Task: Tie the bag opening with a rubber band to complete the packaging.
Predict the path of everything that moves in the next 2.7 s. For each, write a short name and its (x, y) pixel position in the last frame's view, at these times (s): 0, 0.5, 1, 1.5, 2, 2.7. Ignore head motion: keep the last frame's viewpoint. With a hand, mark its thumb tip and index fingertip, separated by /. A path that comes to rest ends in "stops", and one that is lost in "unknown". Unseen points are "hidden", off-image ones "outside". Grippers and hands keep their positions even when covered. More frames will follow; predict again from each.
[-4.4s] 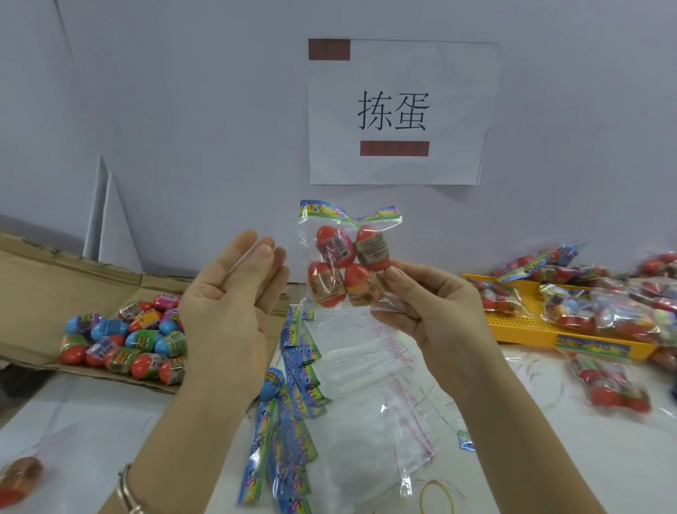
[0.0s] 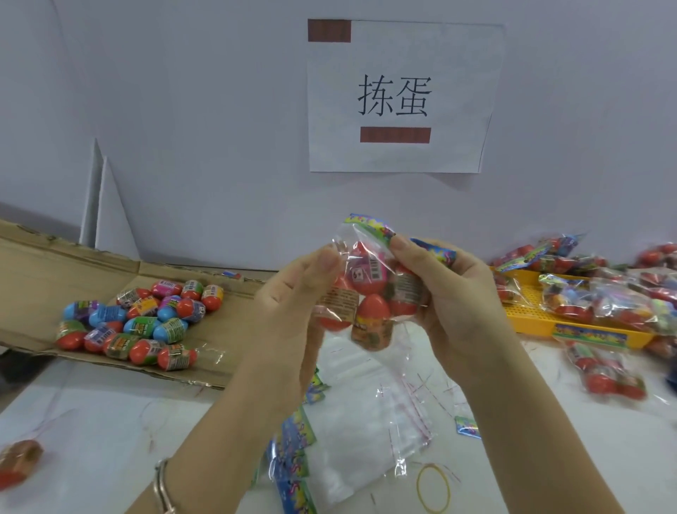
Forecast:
clear bag of four red toy eggs: (372, 284) (370, 272) (413, 252) (363, 285) (369, 294) (379, 215)
left hand: (341, 259)/(356, 261) (365, 284)/(367, 265) (338, 251)/(350, 250) (314, 248)/(334, 245) (308, 245)/(336, 252) (344, 260)/(357, 287)
right hand: (391, 246)/(379, 251) (408, 240)/(399, 246) (470, 224)/(459, 230) (403, 233)/(392, 224) (429, 224)/(405, 226) (421, 245)/(398, 242)

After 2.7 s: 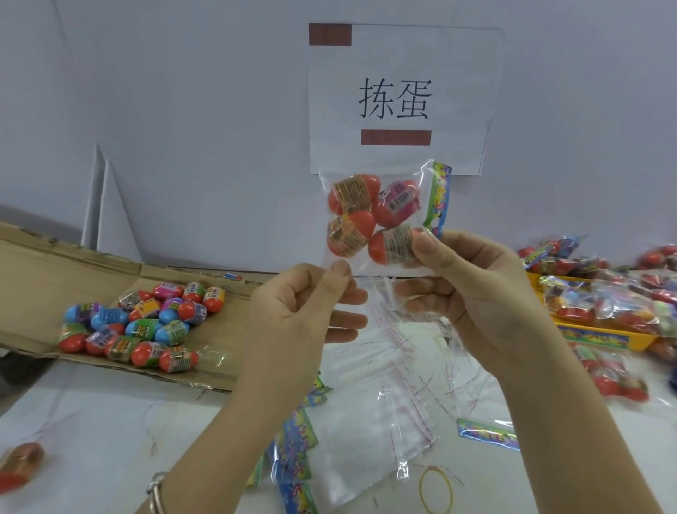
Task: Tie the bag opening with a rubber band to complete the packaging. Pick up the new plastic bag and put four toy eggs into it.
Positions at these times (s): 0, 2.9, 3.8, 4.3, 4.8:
clear plastic bag with colorful header: hidden hidden (305, 332) (310, 333) (198, 353)
left hand: (347, 263)/(360, 289) (228, 328)/(229, 309) (289, 372)/(290, 350) (286, 380)/(183, 286) (175, 321)/(193, 308)
right hand: (423, 248)/(400, 244) (433, 364)/(435, 346) (361, 359)/(356, 307) (316, 304)/(336, 269) (286, 297)/(290, 281)

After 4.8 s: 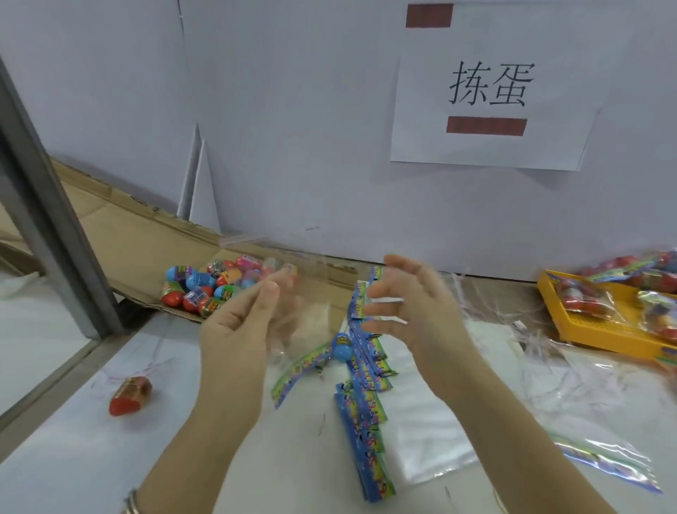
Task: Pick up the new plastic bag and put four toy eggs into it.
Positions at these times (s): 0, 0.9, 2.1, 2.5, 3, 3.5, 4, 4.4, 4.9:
clear plastic bag with colorful header: (291, 318) (305, 324) (320, 323) (322, 338) (307, 318) (305, 313) (301, 326) (315, 318) (315, 312)
red toy egg with green label: hidden (379, 234) (340, 273) (332, 284) (314, 301) (297, 314) (279, 333) (292, 322) (298, 308)
left hand: (274, 286)/(288, 276) (307, 314)/(296, 286) (342, 327)/(331, 294) (339, 326)/(331, 294) (332, 315)/(318, 271) (336, 318)/(323, 277) (279, 285)/(295, 276) (303, 298)/(305, 274) (294, 299)/(308, 283)
right hand: (372, 276)/(376, 262) (388, 229)/(387, 204) (343, 276)/(348, 251) (331, 282)/(344, 264) (310, 291)/(324, 285) (317, 292)/(316, 302) (309, 302)/(352, 219) (307, 336)/(313, 286) (310, 326)/(310, 313)

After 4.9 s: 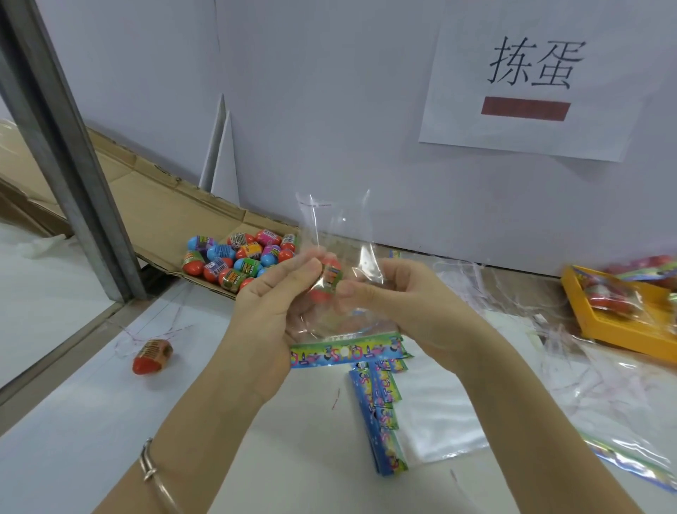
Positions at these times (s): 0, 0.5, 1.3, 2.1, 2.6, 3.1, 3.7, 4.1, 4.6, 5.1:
clear plastic bag with colorful header: (341, 286) (342, 287) (332, 280) (224, 223) (240, 229) (304, 246) (369, 287) (374, 279) (364, 274) (339, 259)
red toy egg with green label: (326, 280) (324, 291) (315, 302) (218, 262) (219, 251) (278, 261) (338, 296) (340, 290) (339, 289) (313, 272)
red toy egg with green label: (248, 285) (248, 285) (248, 285) hidden hidden (420, 210) (418, 239) (386, 286) (380, 301) (350, 277)
left hand: (320, 271)/(335, 257) (327, 277)/(334, 252) (324, 269)/(337, 266) (226, 234)/(233, 232) (235, 235)/(239, 230) (302, 267)/(296, 237) (365, 324)/(366, 273) (373, 308)/(369, 266) (356, 297)/(363, 263) (327, 281)/(337, 255)
right hand: (336, 299)/(333, 289) (329, 295)/(330, 285) (323, 299)/(327, 275) (321, 307)/(318, 280) (259, 289)/(259, 291) (427, 212)/(429, 186) (422, 246)/(408, 220) (452, 219)/(475, 128) (355, 274)/(358, 267) (354, 279)/(345, 267)

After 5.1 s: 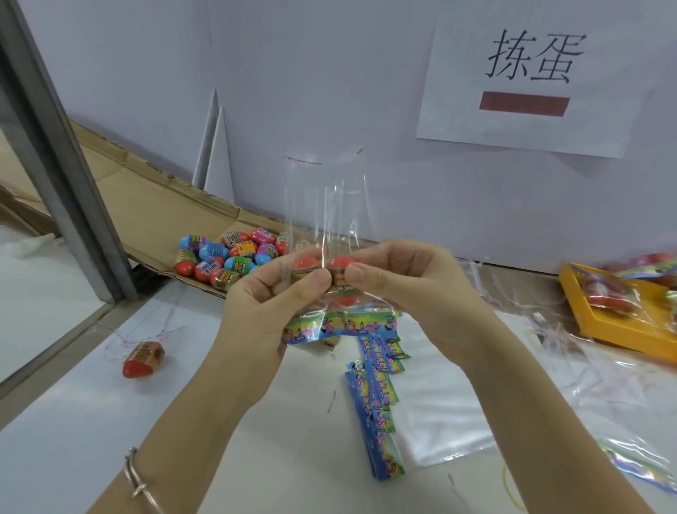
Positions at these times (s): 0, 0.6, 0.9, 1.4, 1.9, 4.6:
clear plastic bag with colorful header: (333, 260) (303, 255) (309, 258) (349, 278) (369, 312) (313, 267)
red toy egg with green label: (307, 273) (277, 274) (282, 277) (321, 298) (353, 326) (300, 299)
red toy egg with green label: (344, 280) (310, 277) (316, 281) (351, 307) (387, 339) (332, 297)
blue toy egg: (369, 315) (369, 315) (376, 314) (446, 222) (416, 247) (291, 245)
left hand: (320, 283)/(331, 256) (304, 269)/(315, 253) (315, 281)/(320, 253) (352, 310)/(354, 272) (384, 351)/(394, 304) (310, 264)/(331, 250)
right hand: (348, 281)/(340, 268) (412, 288)/(412, 271) (366, 309)/(368, 278) (445, 228)/(441, 192) (413, 255)/(413, 227) (330, 239)/(342, 234)

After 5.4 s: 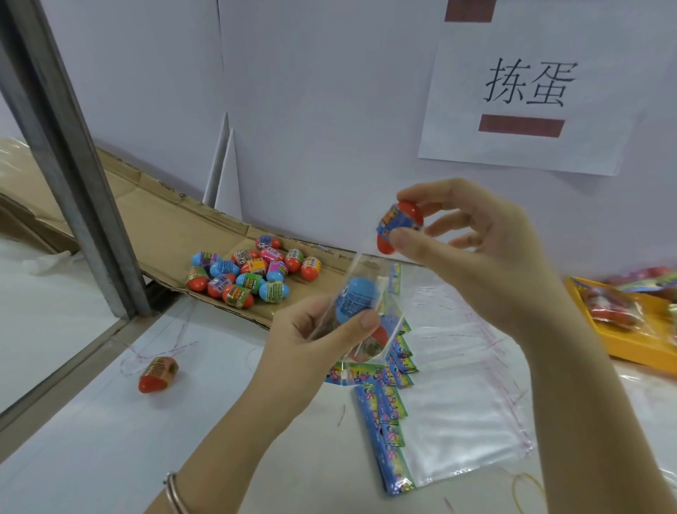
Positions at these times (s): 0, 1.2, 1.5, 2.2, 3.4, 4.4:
clear plastic bag with colorful header: (360, 320) (357, 303) (358, 298) (377, 321) (516, 301) (472, 305)
red toy egg with green label: hidden hidden (335, 336) (359, 354) (496, 327) (454, 314)
red toy egg with green label: (369, 343) (368, 334) (368, 332) (395, 352) (533, 335) (490, 329)
blue toy egg: (355, 300) (341, 291) (339, 283) (355, 306) (512, 278) (480, 268)
red toy egg with blue label: (399, 227) (377, 306) (377, 289) (395, 296) (528, 296) (505, 287)
left hand: (377, 321)/(389, 308) (359, 310)/(371, 290) (367, 292)/(368, 283) (357, 294)/(377, 276) (509, 221)/(529, 177) (489, 214)/(517, 182)
right hand: (390, 234)/(396, 198) (382, 343)/(367, 234) (358, 293)/(364, 278) (384, 332)/(383, 274) (541, 208)/(526, 189) (623, 207)/(606, 205)

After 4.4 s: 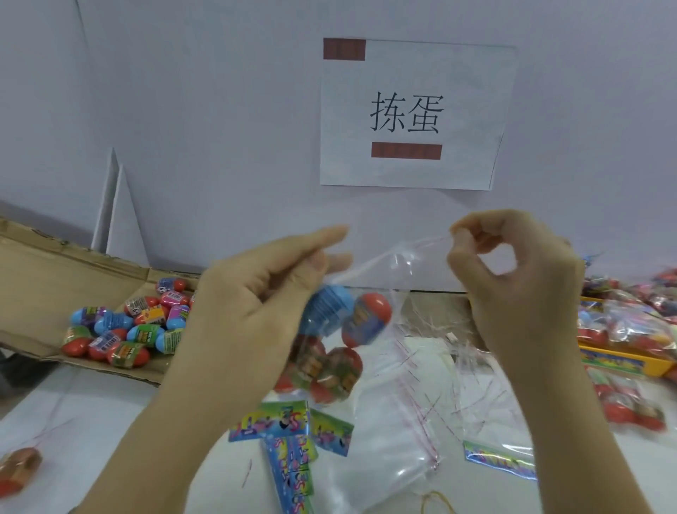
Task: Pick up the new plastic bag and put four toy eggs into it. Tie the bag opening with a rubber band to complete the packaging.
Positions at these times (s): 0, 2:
clear plastic bag with colorful header: (333, 344) (266, 300)
red toy egg with green label: (300, 364) (240, 323)
red toy egg with green label: (336, 374) (284, 330)
blue toy egg: (325, 311) (249, 268)
red toy egg with blue label: (366, 320) (301, 272)
left hand: (328, 255)/(349, 222) (249, 226)/(272, 195)
right hand: (458, 233)/(446, 231) (459, 325)/(444, 332)

